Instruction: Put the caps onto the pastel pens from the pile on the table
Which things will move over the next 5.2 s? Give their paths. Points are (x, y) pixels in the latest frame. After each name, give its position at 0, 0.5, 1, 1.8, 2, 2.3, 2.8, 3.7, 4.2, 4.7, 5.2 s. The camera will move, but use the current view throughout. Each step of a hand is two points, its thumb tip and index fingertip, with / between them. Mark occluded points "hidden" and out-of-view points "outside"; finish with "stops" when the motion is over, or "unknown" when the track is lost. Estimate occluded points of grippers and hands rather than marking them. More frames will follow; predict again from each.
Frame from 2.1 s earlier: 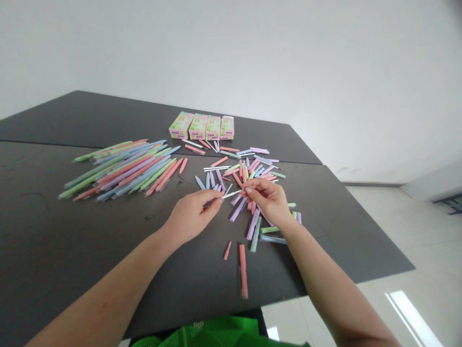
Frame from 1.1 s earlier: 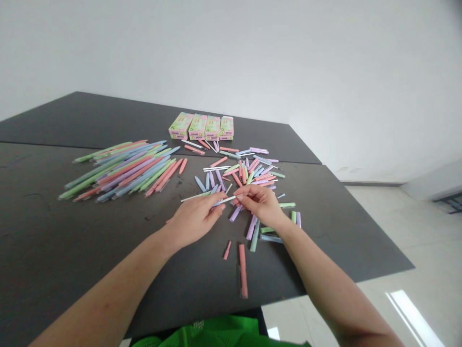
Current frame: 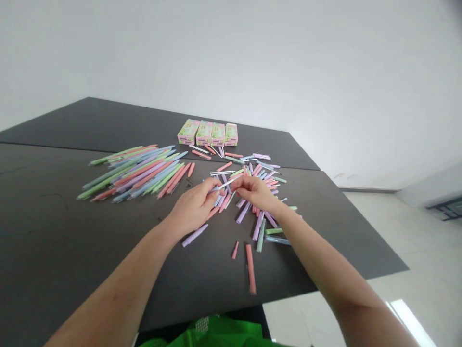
blue pen with white refill: (222, 186) (210, 176) (216, 182) (226, 192) (226, 194) (224, 199) (226, 201) (228, 203) (226, 200) stops
blue pen barrel: hidden hidden (252, 180) (259, 186) (258, 188) (250, 194) (247, 197) (240, 202) (243, 198) (241, 200) (239, 200)
left hand: (218, 192)/(222, 188) (206, 182)/(211, 177) (213, 188)/(219, 182) (219, 197)/(227, 192) (220, 198)/(228, 194) (224, 202)/(231, 196) (227, 204)/(233, 199) (227, 206)/(234, 202) (225, 203)/(231, 200) (226, 205)/(231, 200) (223, 205)/(228, 195)
right hand: (235, 192)/(231, 190) (206, 187)/(208, 184) (251, 180)/(251, 183) (257, 189)/(255, 185) (255, 191)/(253, 188) (246, 199)/(245, 194) (243, 202)/(241, 197) (239, 198)/(242, 211) (243, 204)/(243, 197) (245, 194)/(244, 208) (242, 198)/(244, 210)

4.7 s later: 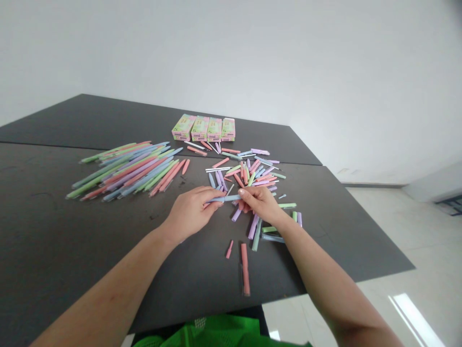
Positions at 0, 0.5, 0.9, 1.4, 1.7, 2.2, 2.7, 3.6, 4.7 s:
blue pen with white refill: (219, 199) (217, 200) (217, 199) (218, 200) (219, 199) (197, 176) hidden hidden hidden
blue pen barrel: (234, 198) (232, 198) (233, 198) (229, 200) (229, 199) (209, 170) hidden hidden hidden
left hand: (219, 203)/(225, 197) (217, 203)/(222, 193) (217, 202)/(221, 195) (216, 201)/(222, 196) (217, 201)/(223, 198) (189, 182)/(196, 174) (155, 175)/(156, 161) (192, 183)/(192, 175) (206, 189)/(209, 183)
right hand: (239, 192)/(238, 206) (237, 196)/(239, 208) (236, 204)/(235, 197) (233, 198)/(237, 209) (233, 198)/(237, 209) (247, 181)/(242, 189) (251, 179)/(245, 188) (248, 181)/(244, 191) (281, 197)/(279, 196)

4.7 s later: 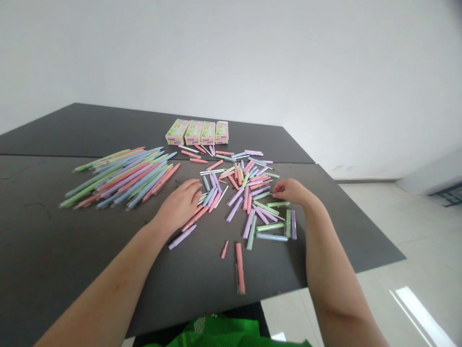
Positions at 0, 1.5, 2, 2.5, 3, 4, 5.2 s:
pink pen barrel: (190, 154) (190, 154) (190, 154) (192, 156) (216, 193) (212, 190) (210, 192)
pink pen grip section: (198, 161) (198, 161) (198, 161) (198, 160) (207, 167) (233, 184) (221, 195)
left hand: (200, 191)/(203, 186) (209, 205)/(212, 202) (209, 204)/(213, 203) (209, 206)/(213, 203) (206, 199)/(215, 186) (202, 195)/(212, 191) (204, 192)/(206, 191)
right hand: (275, 196)/(274, 195) (203, 165)/(205, 163) (211, 156)/(208, 155) (196, 162)/(199, 162) (216, 198)/(224, 200) (232, 183)/(230, 182) (223, 195)/(223, 196)

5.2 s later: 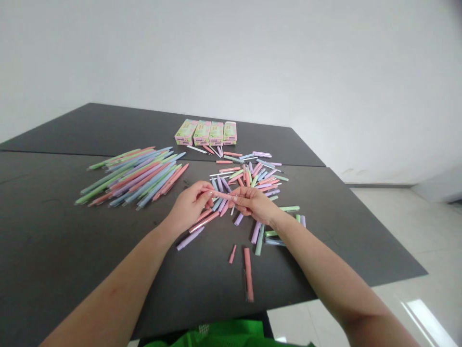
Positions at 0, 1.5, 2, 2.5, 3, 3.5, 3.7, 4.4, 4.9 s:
pink pen barrel: (219, 194) (199, 187) (193, 187) (207, 189) (203, 191) stops
pink pen grip section: (230, 198) (210, 193) (201, 196) (214, 188) hidden hidden hidden hidden hidden
left hand: (213, 193)/(215, 193) (199, 180)/(195, 177) (194, 179)/(193, 172) (215, 191)/(215, 190) (211, 191)/(211, 195) (214, 192)/(213, 196) stops
right hand: (232, 198)/(231, 198) (241, 180)/(231, 183) (237, 181)/(237, 185) (221, 190)/(219, 190) (245, 173)/(235, 168) (242, 180)/(235, 174) (240, 182)/(233, 174) (247, 173)/(238, 168) (249, 175)/(242, 172)

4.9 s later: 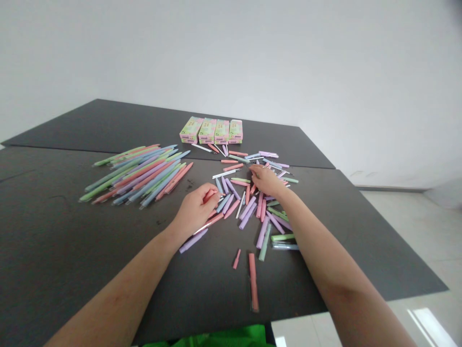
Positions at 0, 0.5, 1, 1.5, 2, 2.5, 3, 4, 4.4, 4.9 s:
pink pen barrel: (209, 195) (210, 194) (210, 196) (211, 195) (210, 196) (210, 195) (222, 193) (239, 185) stops
left hand: (221, 195)/(219, 199) (221, 195)/(219, 199) (221, 196)/(219, 200) (221, 196)/(219, 200) (220, 196)/(219, 200) (221, 196)/(219, 200) (233, 194)/(233, 197) (248, 186)/(252, 188) (247, 187)/(249, 189) (246, 187)/(248, 189)
right hand: (255, 175)/(248, 172) (249, 174)/(245, 169) (257, 173)/(251, 172) (250, 177)/(247, 178) (267, 163)/(260, 161) (262, 176)/(254, 171) (261, 174)/(248, 163) (268, 181)/(264, 174) (266, 182)/(264, 175) (304, 179)/(294, 176)

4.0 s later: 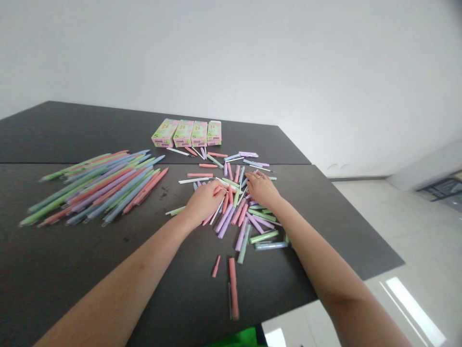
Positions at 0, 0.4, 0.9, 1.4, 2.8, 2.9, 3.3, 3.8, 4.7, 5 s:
thin white pen refill: hidden hidden hidden hidden hidden hidden hidden hidden (249, 195) (242, 188)
right hand: (248, 182)/(244, 175) (247, 184)/(244, 176) (282, 177)/(273, 175) (263, 185)/(254, 180) (264, 182)/(260, 180) (257, 186)/(252, 186) (249, 197)/(244, 198) (256, 200)/(251, 202) (253, 197)/(253, 197) (245, 192)/(246, 189)

